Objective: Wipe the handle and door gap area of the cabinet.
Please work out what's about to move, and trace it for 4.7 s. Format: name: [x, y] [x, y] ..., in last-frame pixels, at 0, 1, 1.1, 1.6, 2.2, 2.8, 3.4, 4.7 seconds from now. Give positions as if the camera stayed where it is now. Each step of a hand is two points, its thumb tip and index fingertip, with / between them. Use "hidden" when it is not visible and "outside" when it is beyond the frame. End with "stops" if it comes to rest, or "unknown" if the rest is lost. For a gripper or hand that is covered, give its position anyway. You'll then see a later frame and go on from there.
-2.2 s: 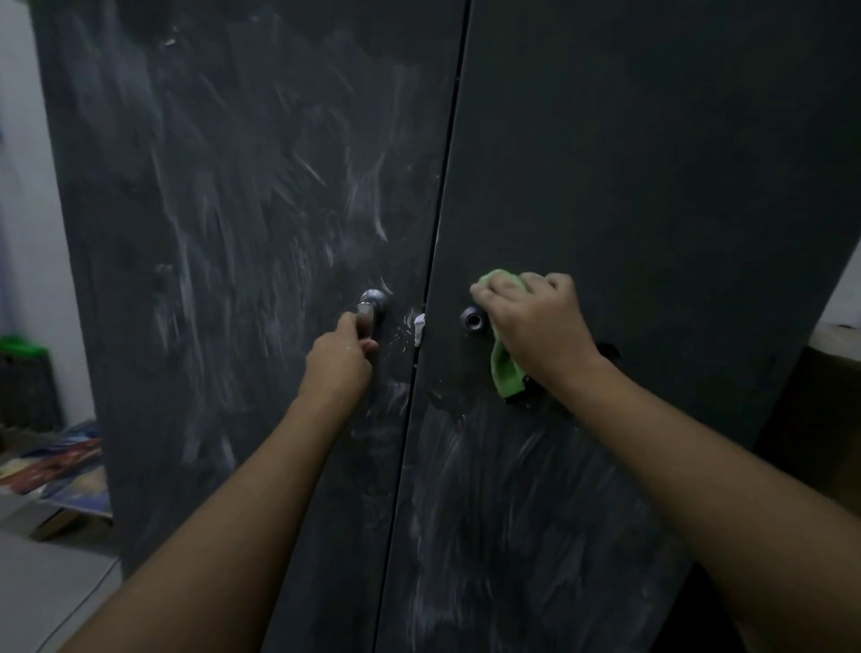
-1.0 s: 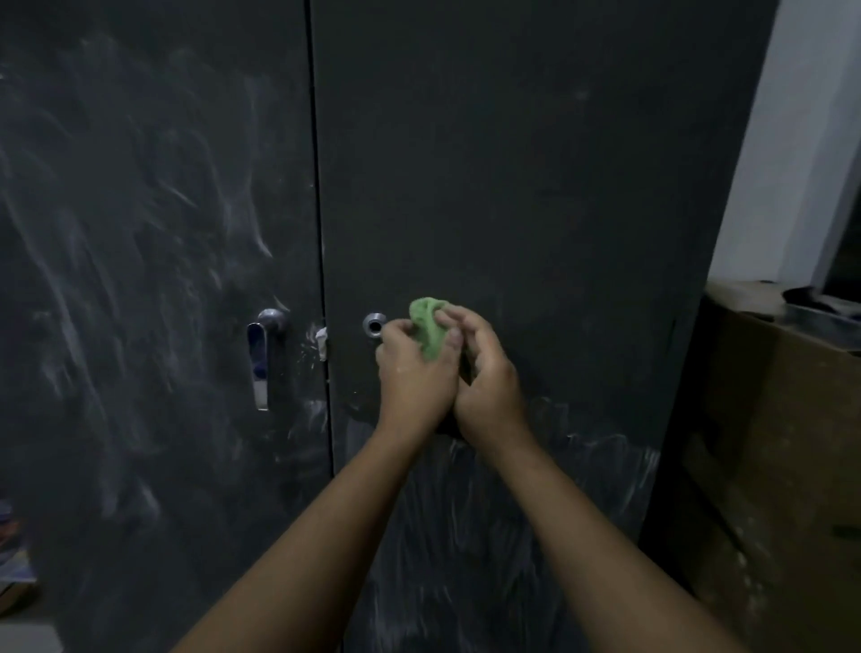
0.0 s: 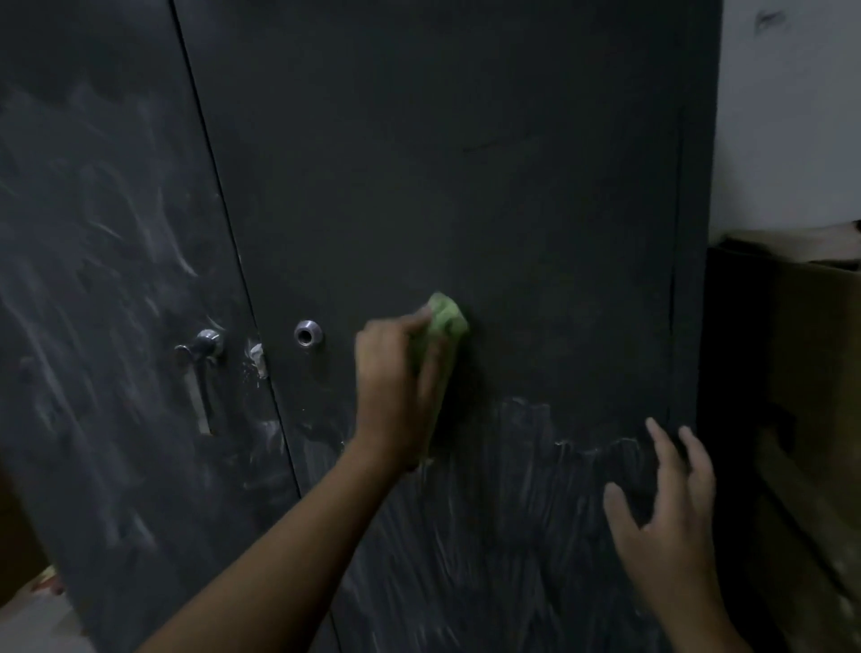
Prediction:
green microfiber cloth: [436, 339] [549, 362] [547, 336] [644, 377] [401, 338] [401, 399] [563, 451] [656, 453]
left hand: [439, 340]/[423, 315] [554, 370]/[548, 341] [553, 341]/[539, 316] [651, 396]/[666, 362] [391, 298]/[380, 280] [399, 374]/[389, 358] [568, 468]/[579, 444] [643, 463]/[650, 444]
right hand: [606, 488]/[650, 424] [647, 484]/[697, 427] [646, 484]/[698, 426] [672, 494]/[692, 432] [603, 494]/[650, 420] [612, 493]/[674, 429] [668, 508]/[694, 439] [718, 505]/[690, 447]

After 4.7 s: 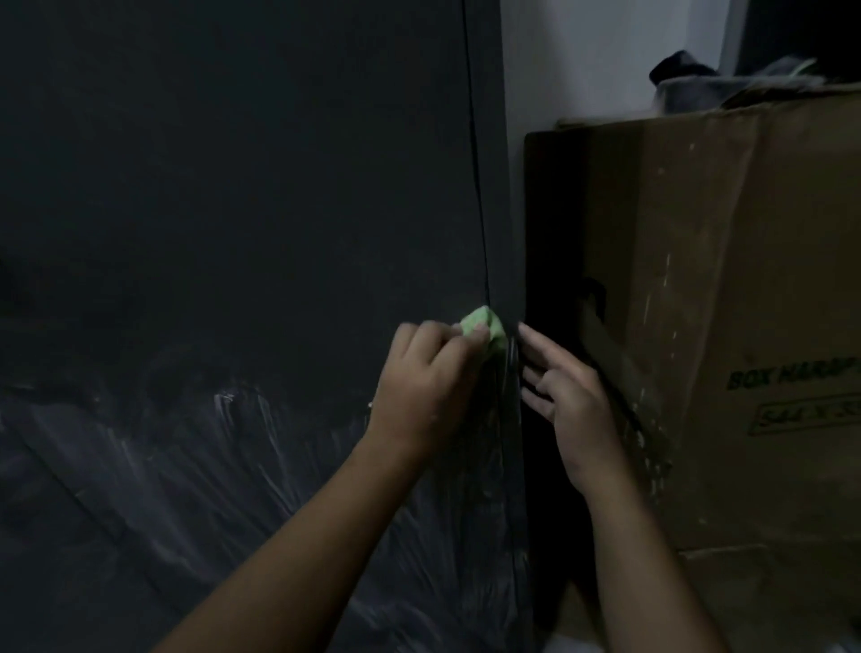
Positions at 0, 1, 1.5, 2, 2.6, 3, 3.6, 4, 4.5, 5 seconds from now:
green microfiber cloth: [480, 337] [420, 435] [428, 466] [387, 432] [382, 477] [322, 454] [307, 410] [259, 424] [188, 367] [184, 445]
left hand: [469, 350]/[473, 327] [497, 460]/[508, 439] [499, 504]/[513, 473] [362, 431]/[379, 396] [183, 508]/[147, 446] [164, 525]/[135, 460] [151, 540]/[133, 468] [138, 547]/[117, 472] [139, 554]/[117, 475] [117, 552]/[98, 483]
right hand: [537, 376]/[513, 325] [537, 423]/[518, 377] [540, 430]/[527, 378] [376, 449]/[395, 381] [330, 476]/[311, 448] [289, 448]/[298, 394] [332, 395]/[314, 363] [220, 424]/[188, 382] [197, 338]/[152, 298] [119, 469]/[86, 467]

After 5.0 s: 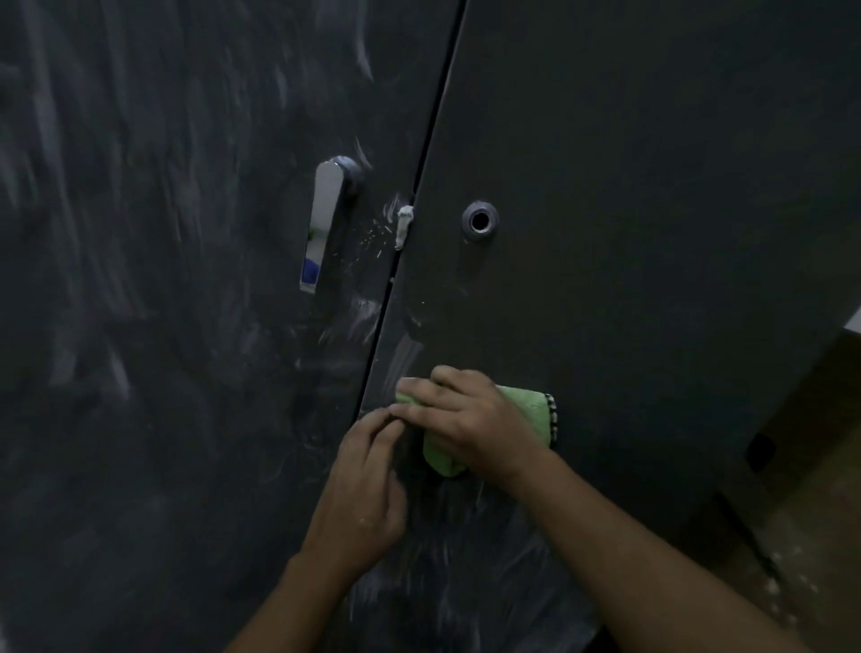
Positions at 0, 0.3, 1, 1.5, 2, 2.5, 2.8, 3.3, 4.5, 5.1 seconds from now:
green microfiber cloth: [487, 420] [457, 333] [431, 365] [432, 366] [412, 349] [475, 487] [395, 432] [443, 488] [516, 411] [547, 431]
left hand: [392, 475]/[404, 415] [378, 468]/[396, 410] [356, 467]/[363, 388] [356, 470]/[366, 389] [344, 462]/[364, 394] [335, 455]/[360, 428] [328, 437]/[340, 409] [347, 455]/[342, 453] [513, 383]/[504, 353] [538, 402]/[554, 372]
right hand: [419, 411]/[398, 397] [462, 303]/[450, 262] [437, 333]/[418, 307] [408, 341]/[382, 314] [404, 308]/[384, 288] [413, 502]/[392, 493] [389, 393]/[376, 371] [369, 482]/[355, 472] [621, 493]/[678, 455] [627, 511]/[668, 456]

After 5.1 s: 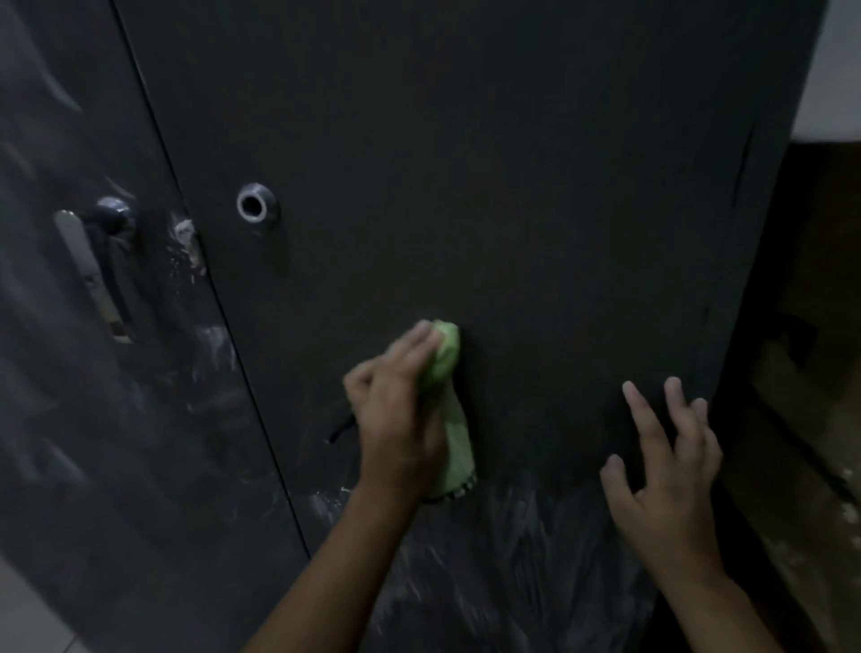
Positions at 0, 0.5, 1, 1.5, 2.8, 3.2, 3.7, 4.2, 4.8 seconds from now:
green microfiber cloth: [444, 404] [384, 358] [362, 273] [365, 421] [577, 407] [645, 453] [672, 400] [625, 486] [638, 482]
left hand: [428, 375]/[431, 336] [372, 339]/[336, 283] [341, 242]/[291, 213] [341, 416]/[322, 356] [550, 387]/[566, 349] [657, 478]/[675, 429] [674, 381]/[694, 347] [616, 521]/[668, 484] [648, 502]/[663, 463]
right hand: [612, 464]/[632, 387] [615, 475]/[628, 392] [597, 464]/[644, 390] [587, 465]/[640, 388] [696, 423]/[716, 380] [705, 438]/[706, 379] [722, 415]/[706, 378] [693, 421]/[695, 394] [692, 437]/[685, 420]

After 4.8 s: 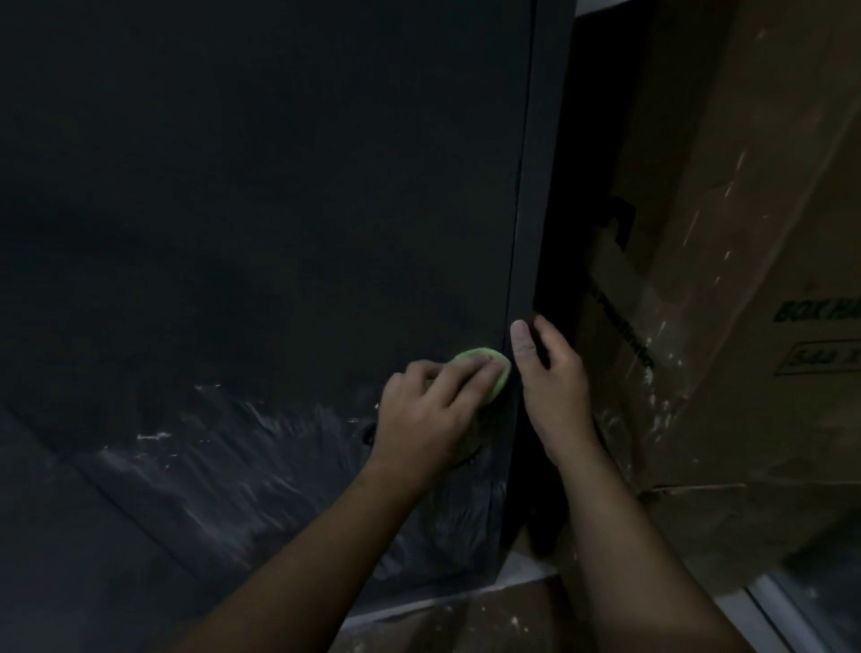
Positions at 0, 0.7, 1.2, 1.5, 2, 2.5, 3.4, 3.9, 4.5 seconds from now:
green microfiber cloth: [474, 377] [430, 446] [511, 424] [473, 471] [314, 449] [408, 398] [338, 421] [309, 442] [213, 412]
left hand: [484, 394]/[494, 355] [420, 484]/[457, 440] [510, 447]/[530, 422] [466, 488]/[493, 475] [312, 429]/[297, 395] [247, 448]/[222, 370] [121, 475]/[107, 406] [113, 461]/[73, 387] [71, 478]/[69, 408]
right hand: [520, 325]/[524, 312] [515, 337]/[518, 329] [517, 341]/[522, 330] [513, 347]/[519, 339] [313, 533]/[296, 404] [407, 425]/[398, 367] [356, 396]/[347, 357] [295, 453]/[264, 448] [242, 386]/[221, 350]

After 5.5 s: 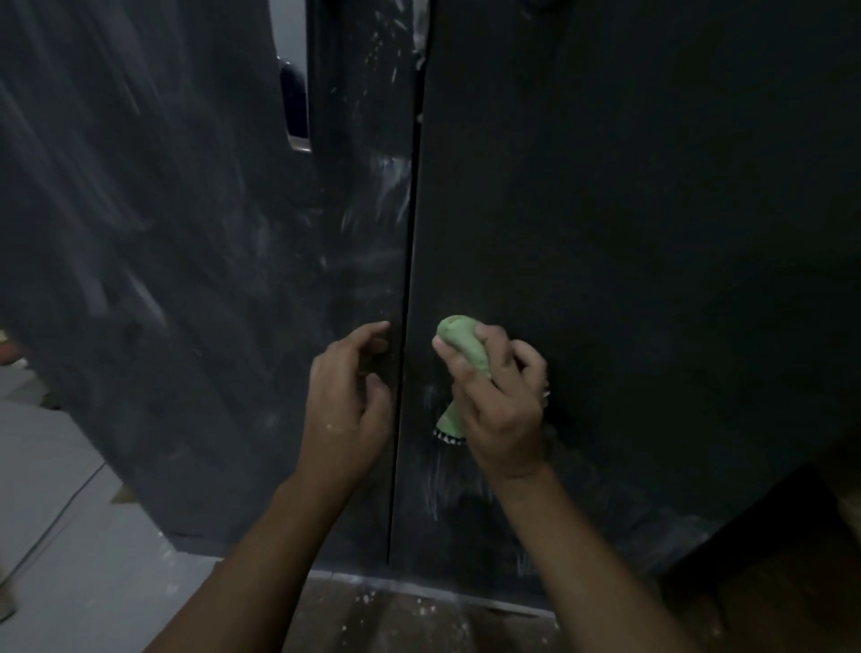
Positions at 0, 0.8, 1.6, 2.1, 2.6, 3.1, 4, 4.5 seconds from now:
green microfiber cloth: [467, 364] [464, 375] [430, 440] [450, 502] [479, 437] [507, 451] [488, 443] [480, 457]
left hand: [373, 375]/[384, 323] [371, 387]/[382, 340] [340, 414]/[363, 374] [394, 411]/[397, 401] [513, 423]/[477, 396] [515, 436]/[493, 417] [468, 437]/[473, 414] [473, 467]/[476, 444]
right hand: [468, 350]/[450, 331] [446, 362]/[425, 359] [398, 439]/[385, 427] [440, 481]/[416, 468] [492, 493]/[499, 429] [650, 461]/[673, 396] [666, 485]/[714, 396] [649, 479]/[697, 396]

